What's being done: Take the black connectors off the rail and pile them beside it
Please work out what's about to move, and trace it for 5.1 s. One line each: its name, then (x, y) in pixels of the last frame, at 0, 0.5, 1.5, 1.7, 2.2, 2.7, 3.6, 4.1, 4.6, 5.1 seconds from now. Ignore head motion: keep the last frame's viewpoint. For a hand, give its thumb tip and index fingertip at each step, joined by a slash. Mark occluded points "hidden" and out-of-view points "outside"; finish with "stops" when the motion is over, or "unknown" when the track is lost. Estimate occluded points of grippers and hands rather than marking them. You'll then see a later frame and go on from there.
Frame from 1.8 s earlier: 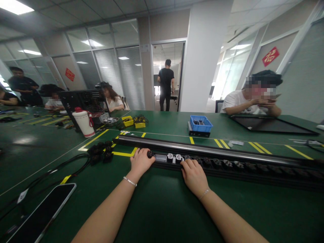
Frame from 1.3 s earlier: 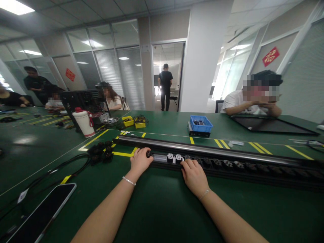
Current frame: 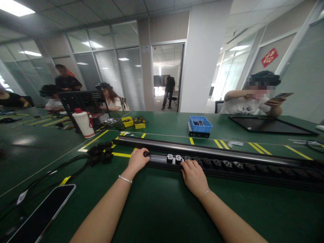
black socket connector: (146, 154) (144, 153) (141, 153) (140, 153) (138, 153) (137, 152) (133, 152) (133, 151) (124, 152) (115, 152)
left hand: (147, 157)/(148, 153) (144, 157)/(146, 152) (144, 156)/(142, 149) (144, 156)/(142, 151) (142, 156)/(142, 151) (141, 156)/(142, 152) (138, 155)/(137, 150) (138, 155)/(137, 150) (128, 154)/(126, 149) (118, 151)/(115, 148)

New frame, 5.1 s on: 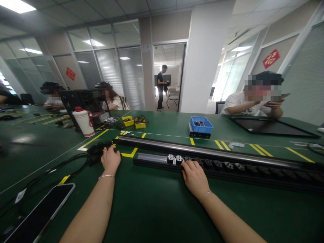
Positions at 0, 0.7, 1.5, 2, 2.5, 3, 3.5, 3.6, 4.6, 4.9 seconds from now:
black socket connector: (171, 158) (171, 158) (171, 159) (166, 158) (160, 157) (156, 156) (154, 156) (154, 155) (147, 154) (145, 155)
left hand: (118, 151)/(115, 147) (173, 171)/(174, 158) (171, 161)/(173, 161) (167, 160)/(167, 155) (161, 159)/(161, 155) (157, 158)/(158, 154) (155, 158)/(155, 153) (155, 158)/(155, 154) (147, 157)/(148, 153) (146, 156)/(145, 152)

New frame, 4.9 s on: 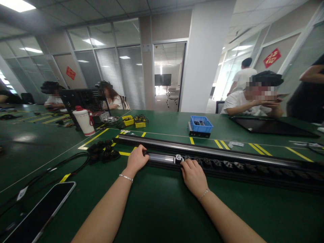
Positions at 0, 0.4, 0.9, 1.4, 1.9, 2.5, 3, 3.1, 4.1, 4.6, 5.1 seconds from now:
black socket connector: (144, 153) (140, 152) (139, 152) (138, 152) (135, 151) (132, 150) (116, 146) (114, 145) hidden hidden hidden
left hand: (145, 155)/(145, 151) (142, 155)/(143, 150) (140, 155)/(141, 150) (140, 154)/(139, 150) (138, 153)/(137, 150) (134, 152)/(134, 149) (119, 146)/(116, 142) (117, 146)/(115, 143) (177, 165)/(181, 154) (178, 161)/(180, 156) (172, 160)/(175, 154)

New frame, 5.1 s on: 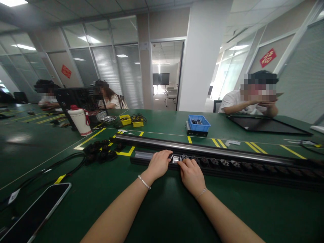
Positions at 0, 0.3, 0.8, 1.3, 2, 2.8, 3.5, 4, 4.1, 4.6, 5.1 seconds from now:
black socket connector: (171, 157) (170, 157) (163, 155) (159, 155) (153, 154) (150, 153) (148, 153) (146, 152) (145, 152) (143, 153) (141, 152)
left hand: (170, 159)/(173, 153) (171, 159)/(172, 153) (163, 158)/(164, 153) (159, 157)/(159, 153) (154, 156)/(154, 152) (152, 155)/(151, 152) (153, 155)/(149, 150) (151, 154)/(147, 149) (150, 154)/(146, 148) (147, 154)/(142, 149) (144, 154)/(142, 150)

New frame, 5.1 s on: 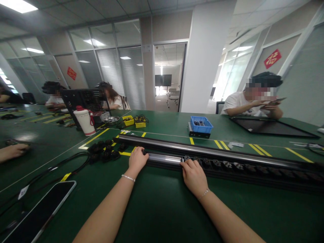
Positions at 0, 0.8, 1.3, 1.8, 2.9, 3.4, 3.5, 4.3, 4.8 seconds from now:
black socket connector: (144, 152) (141, 151) (138, 151) (135, 150) (122, 148) (122, 151) (122, 152) stops
black socket connector: (187, 159) (187, 159) (187, 159) (187, 159) (187, 159) (187, 159) (186, 158) (183, 159) (177, 158)
left hand: (147, 154)/(145, 150) (142, 153)/(140, 147) (140, 153)/(138, 147) (137, 152)/(135, 147) (124, 149)/(121, 145) (126, 150)/(121, 146) (126, 149)/(122, 146) (165, 159)/(167, 154) (167, 160)/(166, 152)
right hand: (184, 167)/(181, 165) (184, 167)/(180, 164) (184, 167)/(181, 164) (184, 167)/(181, 165) (184, 167)/(181, 164) (185, 167)/(180, 164) (186, 168)/(180, 163) (185, 171)/(179, 162) (183, 176)/(172, 165)

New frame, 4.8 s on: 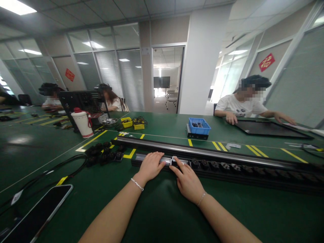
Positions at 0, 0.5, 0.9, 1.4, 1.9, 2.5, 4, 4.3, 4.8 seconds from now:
black socket connector: (175, 161) (172, 160) (172, 159) (171, 159) (169, 158) (167, 158) (156, 157) stops
left hand: (166, 162)/(165, 154) (171, 169)/(175, 158) (173, 171)/(177, 161) (172, 171)/(175, 163) (171, 172)/(173, 163) (169, 174)/(172, 161) (162, 175)/(161, 159) stops
right hand: (181, 178)/(170, 167) (180, 176)/(174, 174) (179, 178)/(175, 178) (181, 173)/(176, 173) stops

